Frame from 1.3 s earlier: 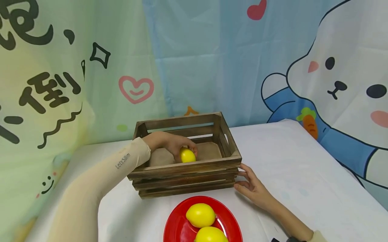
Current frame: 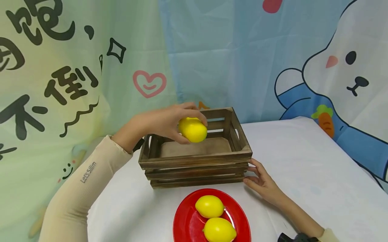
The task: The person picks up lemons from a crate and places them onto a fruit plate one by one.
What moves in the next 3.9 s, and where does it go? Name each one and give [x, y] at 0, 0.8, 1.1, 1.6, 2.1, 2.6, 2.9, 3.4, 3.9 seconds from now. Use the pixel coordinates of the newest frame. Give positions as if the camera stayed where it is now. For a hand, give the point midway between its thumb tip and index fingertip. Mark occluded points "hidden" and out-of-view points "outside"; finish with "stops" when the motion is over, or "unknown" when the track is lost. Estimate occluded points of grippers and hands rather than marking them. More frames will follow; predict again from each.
yellow lemon: [193, 129] [201, 170] [201, 203] [196, 223] [193, 232] stops
left hand: [206, 135] [212, 178] [212, 209] [207, 226] [206, 234] [208, 234] [207, 233] [168, 182] [147, 175]

